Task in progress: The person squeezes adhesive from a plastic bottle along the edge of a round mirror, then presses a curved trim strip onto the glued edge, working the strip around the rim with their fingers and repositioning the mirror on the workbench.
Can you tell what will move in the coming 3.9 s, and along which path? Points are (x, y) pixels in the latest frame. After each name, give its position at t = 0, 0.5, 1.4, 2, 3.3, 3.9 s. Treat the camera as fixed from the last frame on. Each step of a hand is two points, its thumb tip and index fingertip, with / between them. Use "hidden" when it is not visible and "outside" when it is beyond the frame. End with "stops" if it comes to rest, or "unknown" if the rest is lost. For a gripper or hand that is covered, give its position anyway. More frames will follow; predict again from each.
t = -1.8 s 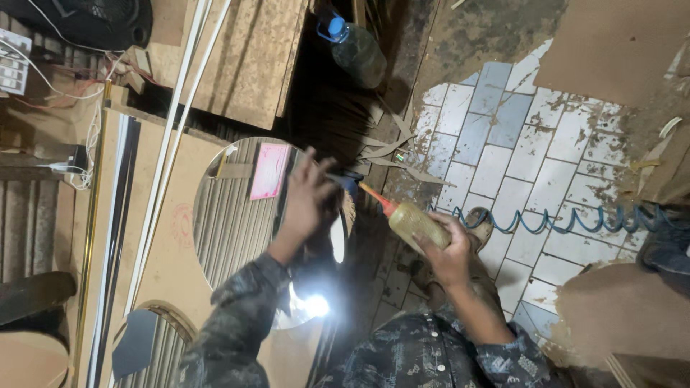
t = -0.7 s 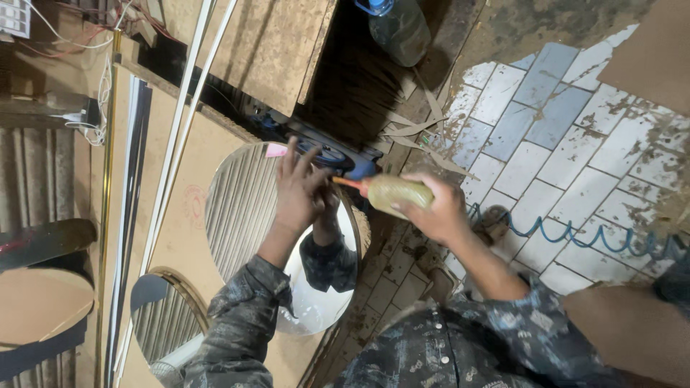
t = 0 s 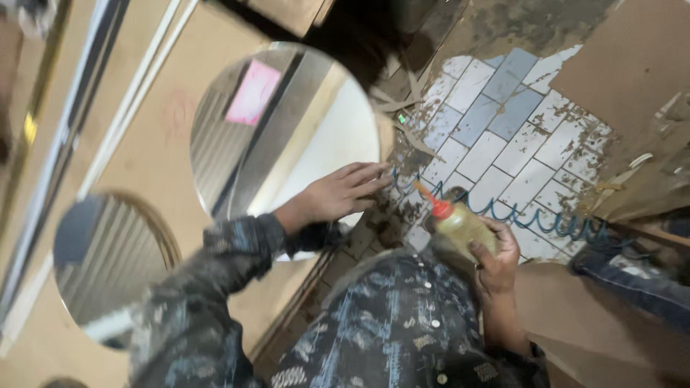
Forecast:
glue squeeze bottle with red nozzle: (464, 228) (452, 257) (430, 271) (437, 229) (425, 110) (424, 126)
round mirror: (286, 151) (286, 150) (289, 146) (292, 143) stops
left hand: (359, 207)/(366, 201) (338, 196)/(353, 178) (368, 216)/(397, 206) (337, 91)/(359, 66) (344, 86)/(357, 76) (346, 91)/(359, 83)
right hand: (472, 242)/(482, 222) (466, 279)/(468, 244) (436, 288)/(448, 267) (440, 240)/(453, 224) (419, 120)/(436, 96) (414, 138)/(437, 116)

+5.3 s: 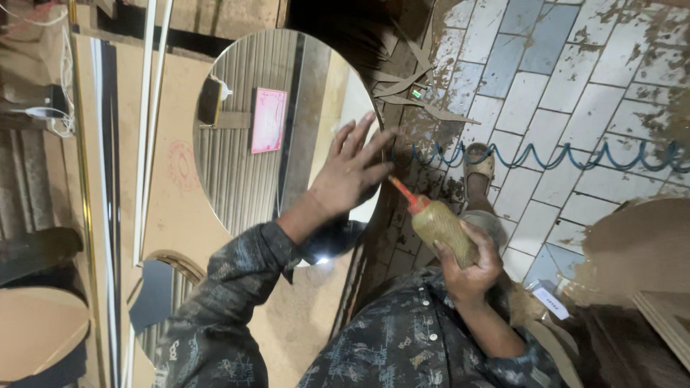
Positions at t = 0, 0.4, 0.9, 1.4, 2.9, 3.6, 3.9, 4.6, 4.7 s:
glue squeeze bottle with red nozzle: (442, 232) (427, 254) (420, 229) (415, 252) (425, 272) (463, 227) (477, 204) (465, 43) (424, 36)
round mirror: (289, 145) (288, 145) (290, 150) (287, 151) (285, 149) (278, 145) (280, 142) (277, 120) (266, 120)
left hand: (377, 181)/(389, 169) (372, 201)/(383, 194) (378, 168)/(380, 163) (363, 190)/(376, 181) (330, 238)/(346, 227) (317, 55)/(331, 40) (296, 31)/(303, 19) (368, 198)/(377, 169) (347, 201)/(344, 173)
right hand: (440, 244)/(465, 227) (426, 261)/(447, 244) (420, 235)/(441, 221) (412, 252)/(433, 242) (422, 275)/(440, 260) (459, 234)/(479, 220) (476, 212)/(497, 197) (492, 54)/(515, 2) (451, 49)/outside

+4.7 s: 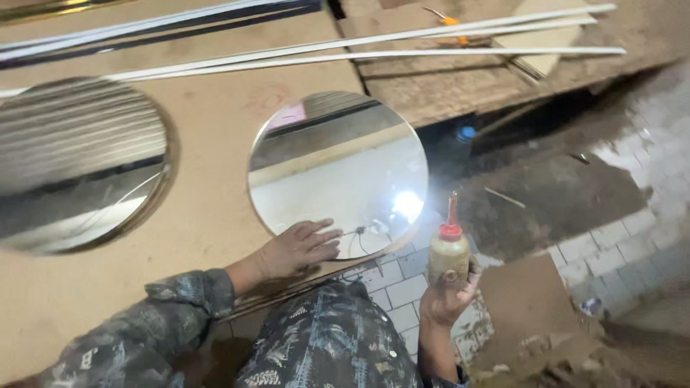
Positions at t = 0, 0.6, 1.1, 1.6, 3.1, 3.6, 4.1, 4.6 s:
glue squeeze bottle with red nozzle: (450, 257) (246, 254) (143, 258) (145, 257) (149, 248) stops
round mirror: (337, 176) (323, 180) (334, 178) (343, 174) (332, 157) (313, 168) (78, 224) outside
left hand: (317, 261)/(339, 250) (274, 269)/(220, 229) (178, 260)/(118, 246) (180, 260)/(125, 243) (253, 215)/(224, 211) (223, 215)/(182, 205) outside outside
right hand: (451, 272)/(466, 253) (317, 272)/(315, 252) (352, 266)/(348, 268) (371, 253)/(369, 255) (406, 161)/(412, 166) (393, 169)/(402, 174) (179, 283)/(198, 248) outside

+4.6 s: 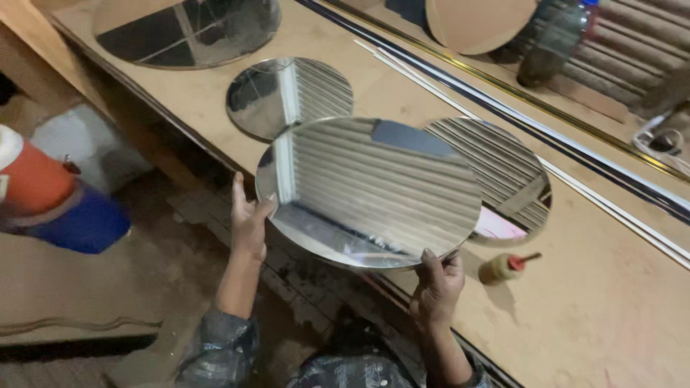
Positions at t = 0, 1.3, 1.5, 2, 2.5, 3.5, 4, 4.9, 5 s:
glue squeeze bottle with red nozzle: (501, 268) (501, 268) (501, 268) (501, 268) (501, 268) (501, 268) (476, 278) (586, 309) (586, 311)
round mirror: (369, 192) (285, 111) (283, 111) (283, 120) (285, 123) (285, 116) stops
round mirror: (501, 178) (501, 178) (501, 178) (501, 178) (501, 178) (501, 178) (476, 181) (528, 254) (533, 258)
left hand: (272, 195)/(238, 172) (235, 118)/(221, 92) (212, 109)/(195, 88) (235, 92)/(225, 87) (241, 82)/(228, 78) (374, 161)/(375, 132) (438, 151)/(430, 131) (449, 213)/(427, 201) (452, 205)/(426, 196)
right hand: (428, 252)/(438, 247) (308, 170)/(312, 182) (346, 190)/(349, 206) (297, 162)/(329, 167) (294, 154)/(332, 165) (432, 316)/(468, 341) (447, 274)/(472, 275) (557, 301)/(563, 294) (562, 302)/(565, 296)

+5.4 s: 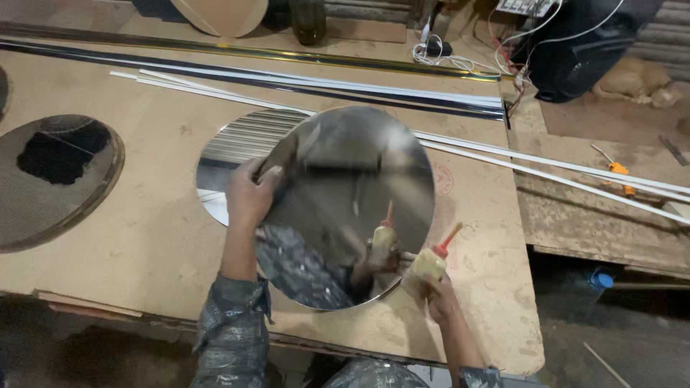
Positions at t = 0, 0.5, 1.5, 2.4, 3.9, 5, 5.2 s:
glue squeeze bottle with red nozzle: (425, 272) (523, 321) outside (599, 215) outside (476, 313) (480, 313)
round mirror: (340, 208) (500, 261) (535, 253) (517, 257) (476, 253) (469, 246) (459, 242)
left hand: (278, 169)/(269, 160) (446, 246)/(427, 176) (467, 237)/(453, 192) (481, 258)/(450, 168) (392, 246)/(346, 184) (395, 245)/(373, 201) (387, 245)/(364, 201)
right hand: (422, 273)/(420, 262) (491, 327)/(526, 316) outside (640, 236)/outside outside (491, 319)/(457, 300) (495, 331)/(453, 311)

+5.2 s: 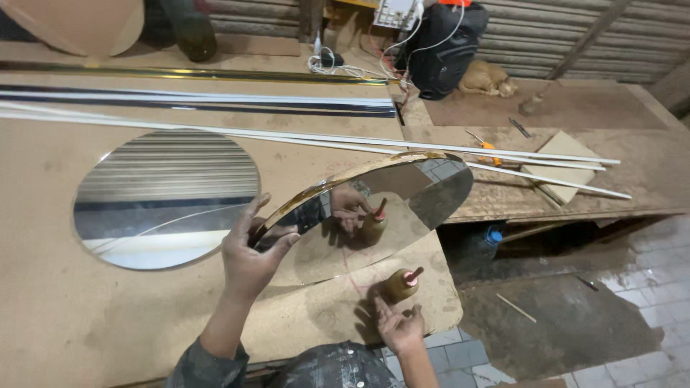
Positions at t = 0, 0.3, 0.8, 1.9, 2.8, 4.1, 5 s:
round mirror: (361, 216) (364, 217) (379, 209) (404, 210) (386, 207) (380, 211) (348, 241)
left hand: (297, 236)/(267, 196) (300, 235)/(269, 196) (323, 245)/(290, 201) (338, 247)/(296, 196) (351, 233)/(306, 179) (330, 244)/(286, 196) (287, 266)/(233, 228)
right hand: (420, 302)/(382, 295) (371, 292)/(413, 248) (352, 247)/(439, 190) (453, 220)/(506, 163) (431, 285)/(466, 193) (371, 263)/(396, 187) (378, 236)/(410, 178)

